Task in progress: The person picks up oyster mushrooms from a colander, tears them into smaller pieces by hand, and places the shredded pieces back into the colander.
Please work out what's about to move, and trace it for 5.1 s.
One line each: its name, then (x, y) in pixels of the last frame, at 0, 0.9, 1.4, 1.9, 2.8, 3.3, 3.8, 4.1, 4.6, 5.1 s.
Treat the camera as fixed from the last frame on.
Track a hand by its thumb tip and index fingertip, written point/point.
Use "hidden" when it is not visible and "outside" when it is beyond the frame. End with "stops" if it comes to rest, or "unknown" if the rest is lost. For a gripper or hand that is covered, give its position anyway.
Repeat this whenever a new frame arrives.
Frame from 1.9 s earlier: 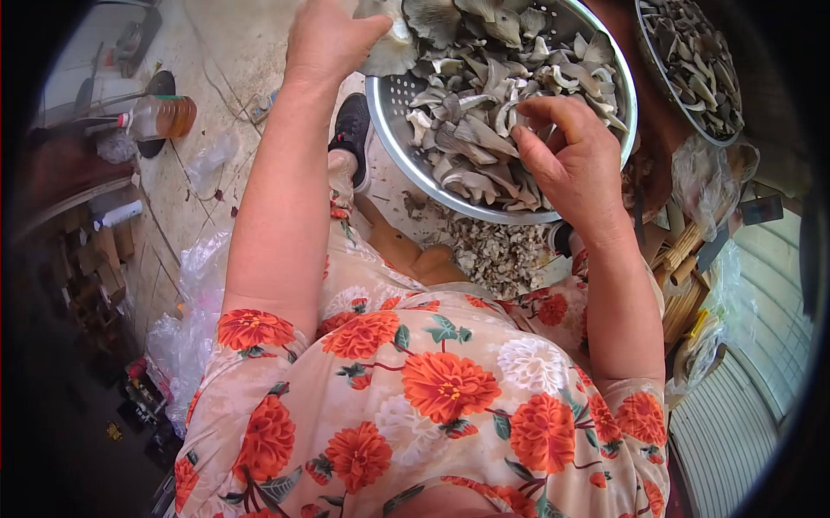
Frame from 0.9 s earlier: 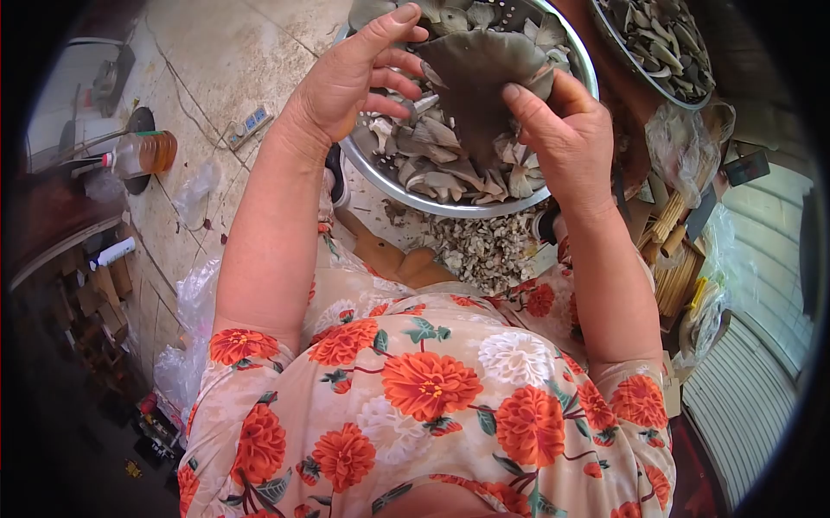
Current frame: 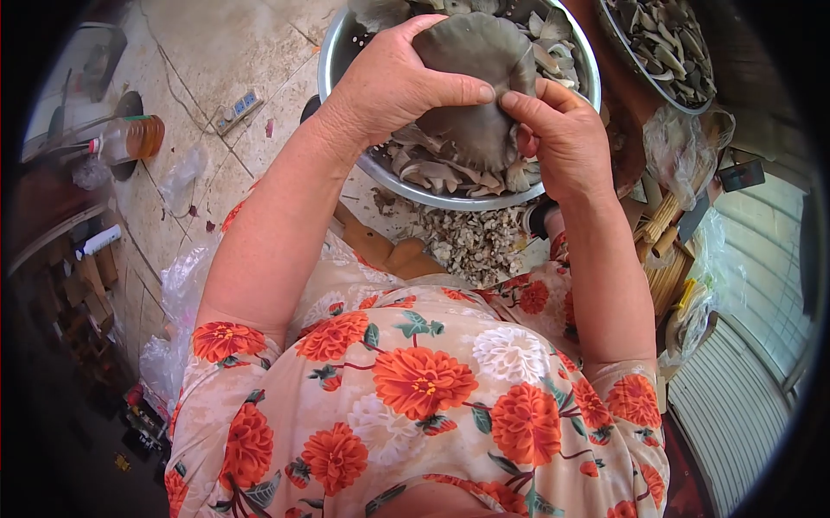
large grey oyster mushroom: (477, 80) (467, 88) (455, 85) (456, 88) (426, 90) (474, 124) (478, 136) (478, 153) (458, 119) (459, 157)
left hand: (484, 91)/(467, 41) (482, 92)/(485, 52) (455, 65)/(475, 48) (479, 82)/(476, 44) (456, 60)/(468, 23) (494, 120)/(500, 83) (493, 117)/(516, 84) (483, 129)/(522, 103) (461, 84)/(484, 56) (495, 139)/(497, 105)
right hand: (507, 95)/(508, 96) (521, 88)/(514, 97) (536, 89)/(524, 88) (490, 122)/(497, 113) (480, 251)/(454, 235) (533, 102)/(528, 98) (542, 102)/(532, 99) (542, 117)/(526, 111) (584, 79)/(563, 79) (497, 105)/(499, 106)

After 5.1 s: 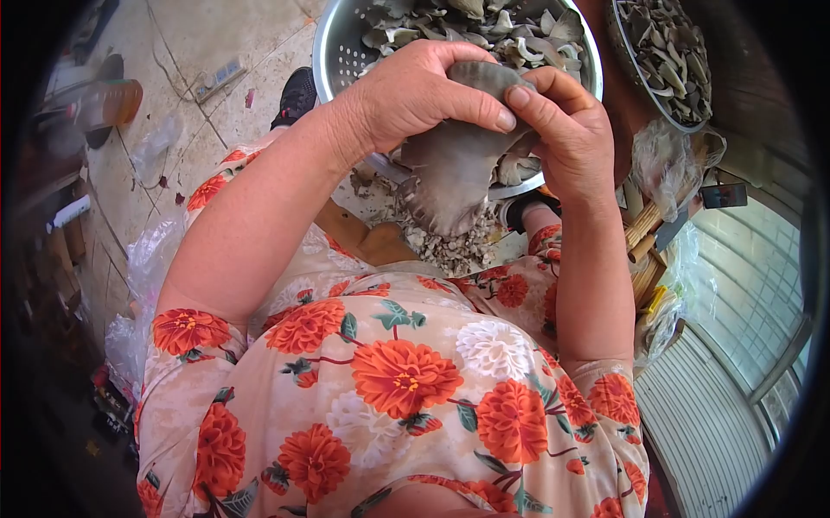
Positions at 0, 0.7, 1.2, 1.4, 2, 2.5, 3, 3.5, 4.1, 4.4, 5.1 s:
large grey oyster mushroom: (464, 142) (462, 130) (474, 154) (483, 150) (464, 136) (481, 137) (470, 141) (478, 136) (462, 121) (455, 108) (487, 89)
left hand: (508, 129)/(510, 95) (520, 104)/(509, 54) (519, 145)/(526, 79) (520, 127)/(522, 93) (498, 83)/(503, 51) (513, 114)/(515, 82) (511, 109)/(513, 84) (512, 103)/(524, 78) (493, 67)/(497, 49) (489, 25)/(500, 29) (506, 65)/(506, 55)
right hand: (514, 95)/(513, 96) (584, 61)/(576, 60) (523, 105)/(516, 98) (532, 100)/(530, 98) (602, 73)/(587, 73) (540, 91)/(533, 87) (529, 101)/(525, 96) (544, 94)/(537, 83) (599, 81)/(591, 82) (528, 94)/(528, 93) (522, 86)/(528, 93)

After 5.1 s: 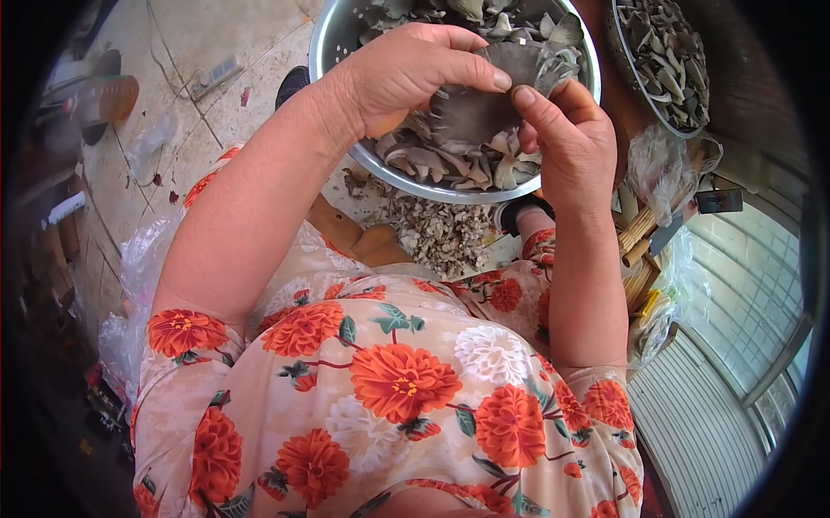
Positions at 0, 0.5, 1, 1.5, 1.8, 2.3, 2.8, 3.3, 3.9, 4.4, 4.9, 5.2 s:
large grey oyster mushroom: (486, 93) (493, 115) (481, 134) (474, 83) (498, 105) (494, 110) (413, 21) (404, 6) (485, 73) (489, 94) (493, 94) (485, 90)
left hand: (506, 70)/(506, 60) (508, 126)/(510, 98) (511, 114)/(524, 92) (501, 70)/(498, 54) (500, 133)/(503, 70) (506, 115)/(503, 74) outside outside (477, 86)/(478, 46) (487, 86)/(497, 66) (497, 82)/(501, 64) (490, 62)/(488, 59)
right hand: (522, 91)/(527, 98) (522, 98)/(521, 90) (531, 98)/(528, 83) (607, 79)/(591, 76) (538, 89)/(526, 85) (545, 87)/(540, 80) (483, 93)/(488, 84) (437, 100)/(437, 76) (497, 71)/(497, 74) (517, 82)/(504, 77) (514, 81)/(508, 74) (513, 77)/(515, 73)

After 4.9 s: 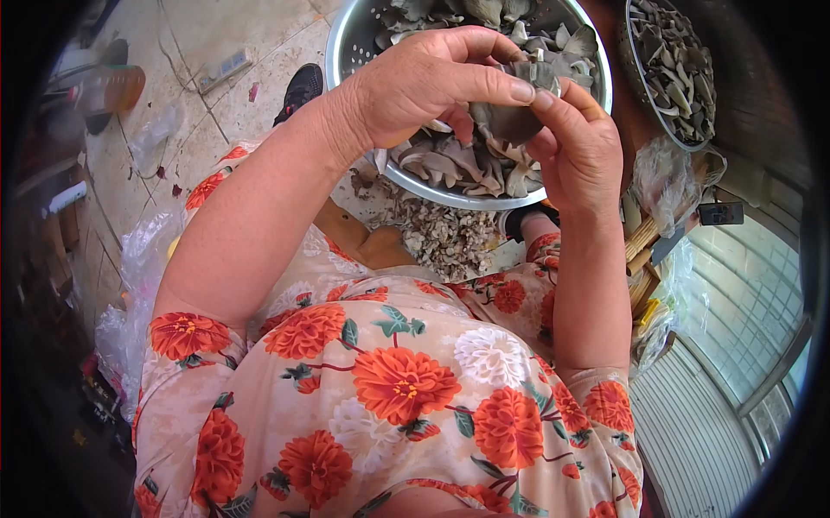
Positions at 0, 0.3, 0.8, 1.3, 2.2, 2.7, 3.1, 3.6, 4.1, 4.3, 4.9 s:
large grey oyster mushroom: (516, 104) (507, 99) (501, 106) (525, 103) (397, 87) hidden hidden hidden hidden hidden hidden
left hand: (522, 93)/(525, 75) (515, 73)/(511, 69) (521, 77)/(518, 69) (519, 93)/(512, 82) (412, 75)/(415, 56) (378, 38)/(383, 20) (390, 43)/(391, 40) (403, 38)/(400, 30) (405, 55)/(403, 24) (409, 54)/(404, 27) (409, 28)/(405, 20)
right hand: (537, 93)/(531, 84) (535, 88)/(536, 84) (515, 100)/(504, 88) (532, 94)/(527, 88) (489, 97)/(491, 92) (458, 124)/(463, 88) (471, 152)/(468, 124) (484, 158)/(483, 132) (461, 155)/(460, 130) (463, 160)/(463, 140) (467, 176)/(467, 152)

